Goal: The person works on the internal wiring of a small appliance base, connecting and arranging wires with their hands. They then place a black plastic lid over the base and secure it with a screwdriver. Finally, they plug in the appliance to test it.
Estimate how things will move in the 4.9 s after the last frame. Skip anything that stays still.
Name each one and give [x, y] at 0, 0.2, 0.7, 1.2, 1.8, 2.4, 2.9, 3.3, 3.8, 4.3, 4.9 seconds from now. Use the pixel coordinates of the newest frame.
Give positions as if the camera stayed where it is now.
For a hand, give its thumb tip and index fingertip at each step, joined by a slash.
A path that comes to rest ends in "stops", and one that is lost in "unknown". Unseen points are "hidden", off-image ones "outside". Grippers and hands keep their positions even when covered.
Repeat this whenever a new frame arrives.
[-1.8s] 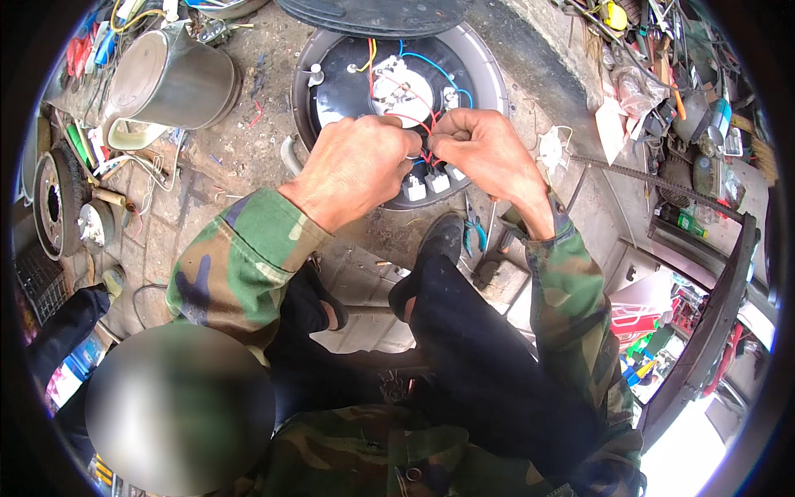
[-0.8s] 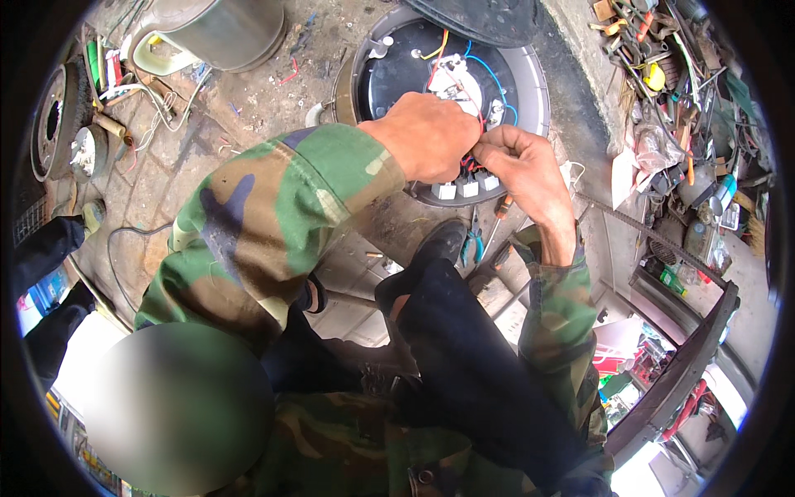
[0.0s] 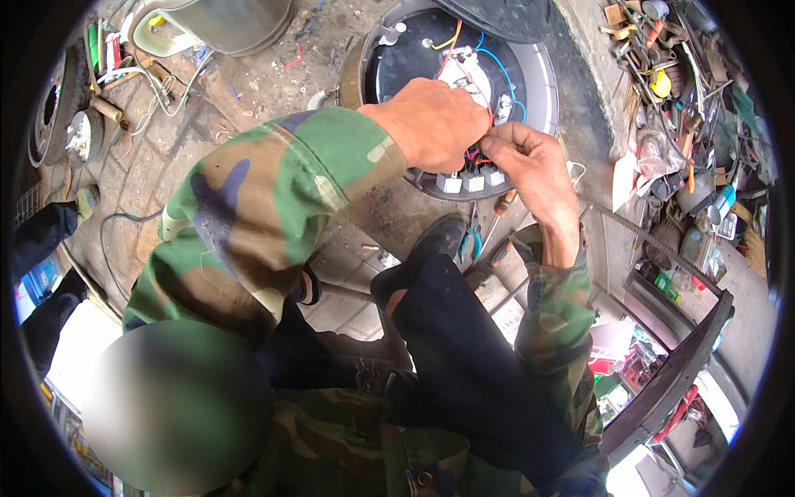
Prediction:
red appliance wire: [487, 132] [488, 133] [487, 130] [483, 136] [471, 141] [468, 139] [469, 139] [470, 139] [480, 134] [479, 137] [466, 140]
left hand: [451, 147]/[452, 136] [453, 147]/[452, 137] [455, 144]/[453, 139] [446, 143]/[454, 143] [436, 148]/[437, 147] [429, 144]/[446, 142] [434, 144]/[443, 141] [433, 145]/[445, 143] [432, 147]/[441, 146] [435, 156]/[447, 151] [437, 129]/[449, 121]
right hand: [481, 143]/[481, 147] [482, 142]/[481, 147] [481, 145]/[480, 145] [454, 207]/[439, 203] [442, 202]/[429, 194] [442, 199]/[428, 195] [437, 200]/[426, 192] [440, 197]/[428, 192] [442, 197]/[434, 188] [444, 197]/[435, 190] [433, 197]/[422, 192]

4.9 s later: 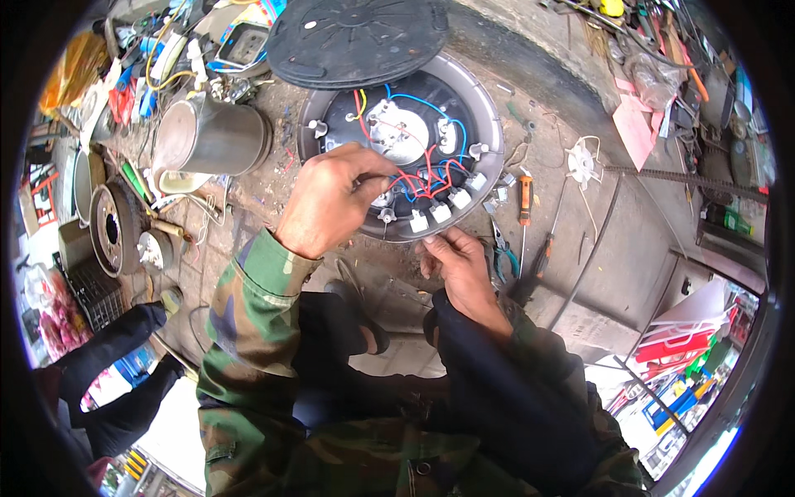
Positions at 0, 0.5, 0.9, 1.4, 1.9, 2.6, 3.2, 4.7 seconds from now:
red appliance wire: [411, 181] [409, 181] [421, 181] [413, 184] [419, 181] [430, 176] [431, 174] [435, 168]
left hand: [380, 184]/[389, 172] [384, 185]/[389, 171] [408, 182]/[407, 176] [396, 192]/[399, 182] [401, 200]/[408, 194] [409, 199]/[411, 196] [411, 200]/[413, 195] [415, 201]/[415, 191]

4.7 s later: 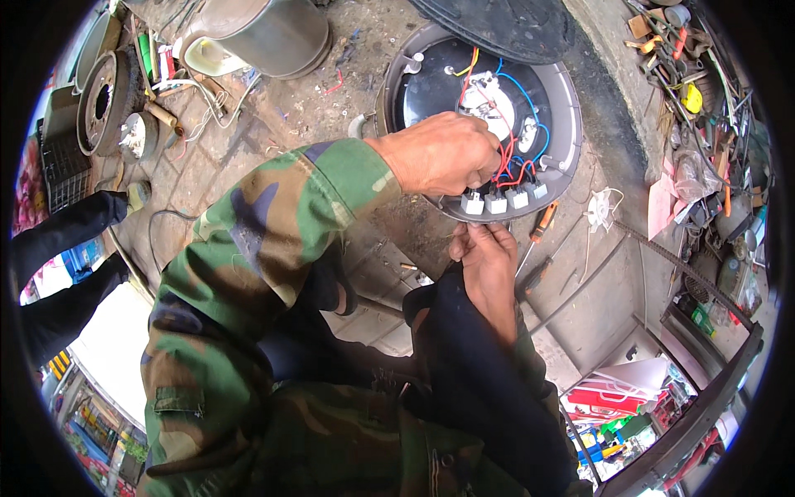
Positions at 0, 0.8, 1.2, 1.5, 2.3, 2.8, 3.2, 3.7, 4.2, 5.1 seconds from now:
red appliance wire: [504, 159] [504, 162] [504, 159] [504, 158] [499, 164] [519, 177] [512, 176] [507, 176] [501, 176] [495, 174]
left hand: [470, 181]/[474, 172] [466, 177]/[475, 171] [468, 179]/[475, 173] [468, 178]/[475, 172] [467, 156]/[477, 150] [480, 183]/[490, 170] [471, 179]/[476, 170] [470, 179]/[472, 170] [461, 179]/[463, 171] [455, 180]/[456, 172]
right hand: [474, 221]/[465, 213] [471, 222]/[461, 222] [478, 224]/[461, 216] [473, 222]/[460, 214] [468, 224]/[450, 221] [455, 222]/[441, 215] [449, 219]/[439, 208] stops

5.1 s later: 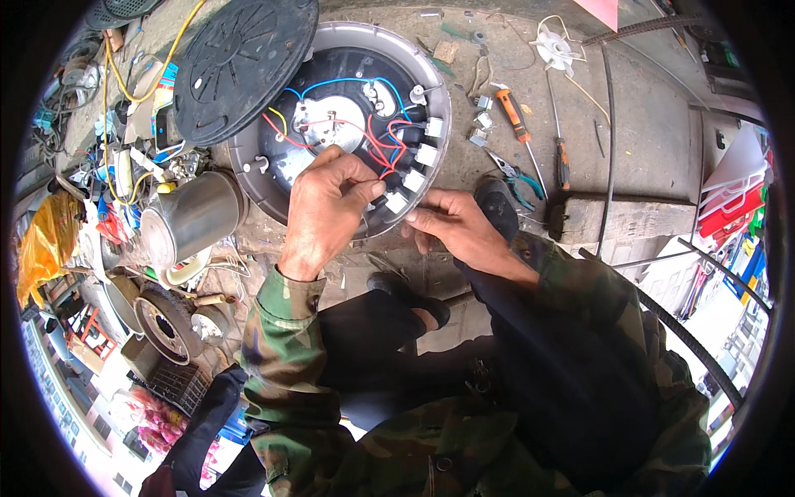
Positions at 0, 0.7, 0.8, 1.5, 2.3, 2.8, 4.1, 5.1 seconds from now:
round black plastic lid: [245, 65] [245, 65] [245, 65] [231, 59] [221, 54] [224, 54] [234, 71] [247, 108]
red appliance wire: [384, 163] [366, 174] stops
left hand: [377, 189]/[371, 185] [325, 155]/[322, 147] [291, 152]/[290, 147] [229, 147]/[237, 141] [221, 144]/[231, 140] [211, 145]/[224, 141] [206, 169]/[214, 154] [254, 202]/[260, 215]
right hand: [405, 215]/[397, 213] [436, 211]/[427, 211] [458, 193]/[448, 191] outside outside outside outside/[299, 2] outside

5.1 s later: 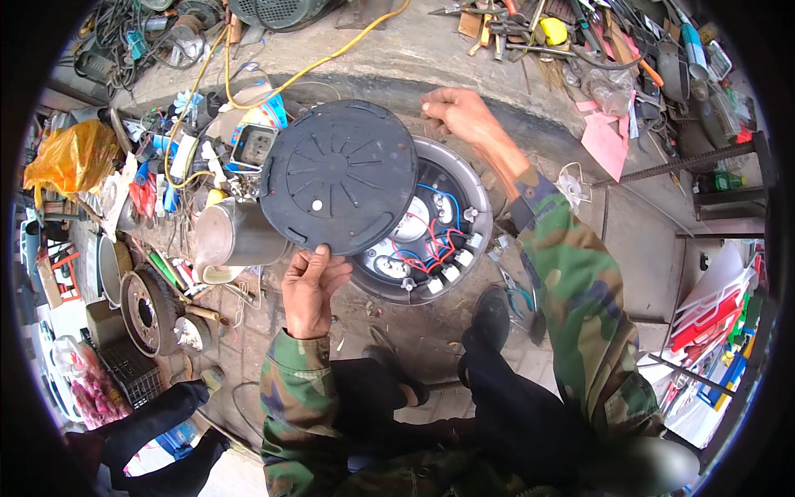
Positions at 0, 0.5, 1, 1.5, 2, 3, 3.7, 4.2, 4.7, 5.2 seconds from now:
round black plastic lid: [338, 173] [347, 188] [359, 203] [361, 206] [377, 215] [384, 216] [383, 218] [397, 219] stops
left hand: [319, 249]/[321, 262] [346, 267]/[351, 275] [388, 276]/[404, 278] [281, 237]/[278, 233] [303, 248]/[302, 252] [310, 260]/[311, 267] [306, 262]/[306, 268] [335, 275]/[338, 279] [343, 279]/[342, 284] [352, 283]/[345, 289]
right hand: [422, 110]/[419, 106] [430, 237]/[430, 222] [420, 257]/[421, 257] [428, 252]/[426, 255] [451, 254]/[456, 237] [462, 247]/[467, 226] [465, 243]/[469, 225] [480, 222]/[484, 210] [484, 217]/[486, 204] [484, 214]/[487, 201]

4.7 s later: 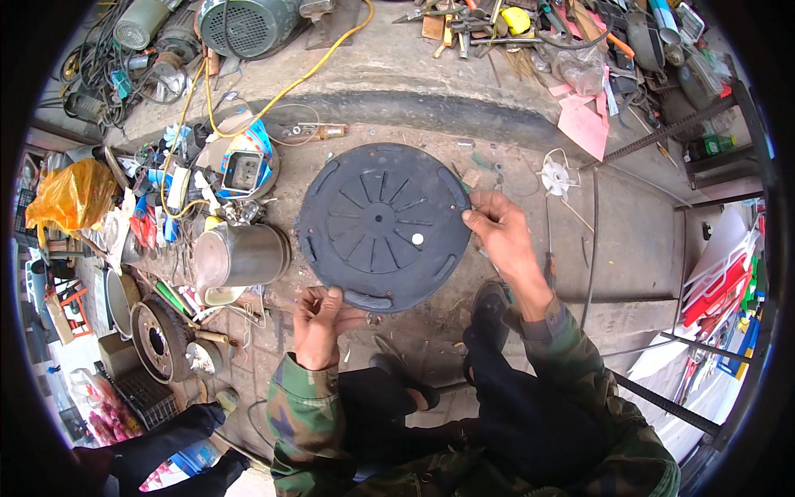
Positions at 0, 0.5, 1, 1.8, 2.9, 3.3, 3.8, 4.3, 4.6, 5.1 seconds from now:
orange and black screwdriver: [520, 250] [520, 250] [520, 250] [520, 250] [520, 250] [520, 250] [541, 232] [499, 327] [438, 326] [613, 176]
left hand: [335, 288]/[336, 293] [344, 291]/[339, 298] [346, 289]/[342, 296] [354, 279]/[347, 291] [391, 282]/[379, 249] [389, 285]/[381, 257] [397, 287]/[386, 256] [408, 283]/[392, 256] [412, 283]/[396, 255] [405, 284]/[389, 258]
right hand: [466, 214]/[468, 201] [466, 211]/[469, 198] [469, 206]/[474, 196] [473, 196]/[479, 181] [519, 196]/[515, 208] [532, 232]/[534, 225] [536, 226]/[548, 205] [600, 171]/[624, 109] [551, 170]/[571, 106] [645, 144]/[652, 129]

